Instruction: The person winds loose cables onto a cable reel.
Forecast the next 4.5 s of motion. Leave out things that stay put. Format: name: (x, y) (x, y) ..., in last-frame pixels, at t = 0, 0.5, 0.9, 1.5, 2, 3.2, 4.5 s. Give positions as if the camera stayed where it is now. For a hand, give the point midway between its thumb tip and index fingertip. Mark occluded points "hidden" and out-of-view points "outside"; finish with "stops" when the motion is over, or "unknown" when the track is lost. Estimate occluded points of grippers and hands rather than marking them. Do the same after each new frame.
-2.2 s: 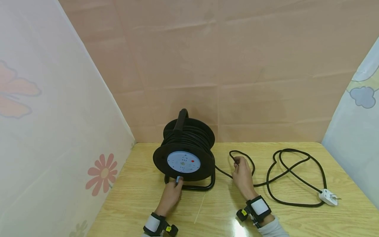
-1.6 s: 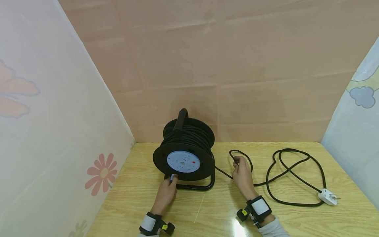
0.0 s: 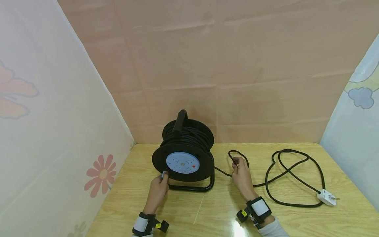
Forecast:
left hand: (168, 180) (166, 179) (164, 177) (162, 175) (161, 174) (159, 169) (160, 165)

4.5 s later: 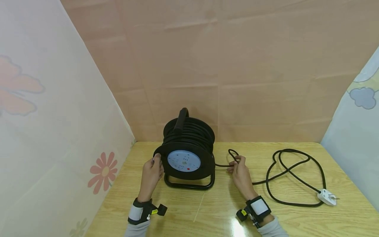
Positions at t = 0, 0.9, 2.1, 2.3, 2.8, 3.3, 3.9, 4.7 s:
left hand: (161, 163) (162, 161) (165, 159) (166, 159) (169, 158) (173, 157) (179, 155) (182, 155)

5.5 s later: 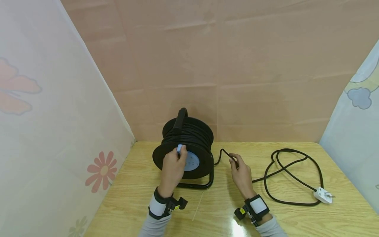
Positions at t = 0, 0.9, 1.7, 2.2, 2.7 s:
left hand: (186, 155) (192, 157) (204, 162) (207, 164) (212, 167)
right hand: (234, 159) (234, 158) (231, 162) (229, 163) (228, 166)

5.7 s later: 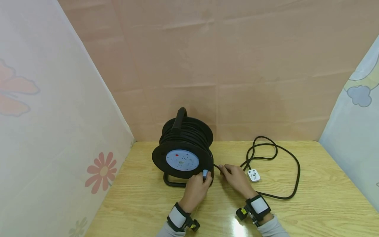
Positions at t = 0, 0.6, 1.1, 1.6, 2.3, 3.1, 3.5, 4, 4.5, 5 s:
black cable with white plug: (271, 159) (270, 159) (270, 159) (269, 159) (269, 159) (268, 158) (269, 158) (267, 157) (265, 154) (262, 151)
left hand: (211, 181) (208, 182) (208, 182) (208, 182) (208, 183) (207, 182) (207, 183) (207, 183) (207, 183) (201, 184)
right hand: (225, 172) (230, 166) (237, 166) (249, 166) (249, 165) (241, 171) (245, 170) (244, 165) (248, 159) (249, 156)

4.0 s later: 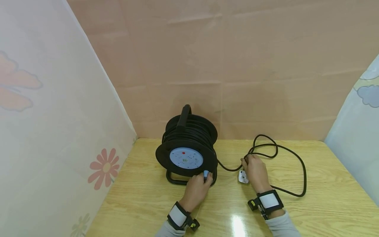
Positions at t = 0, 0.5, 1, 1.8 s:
black cable with white plug: (272, 157) (270, 154) (268, 151) (268, 145)
left hand: (211, 182) (211, 182) (204, 183) (194, 184)
right hand: (248, 164) (253, 158) (253, 155) (254, 153)

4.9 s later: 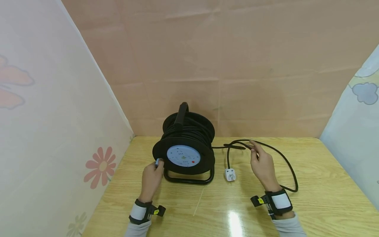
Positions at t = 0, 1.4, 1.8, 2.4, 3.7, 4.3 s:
left hand: (161, 168) (161, 165) (160, 164) (159, 162) (160, 157) (163, 154)
right hand: (255, 147) (235, 161) (234, 162) (231, 160) (235, 153) (238, 151)

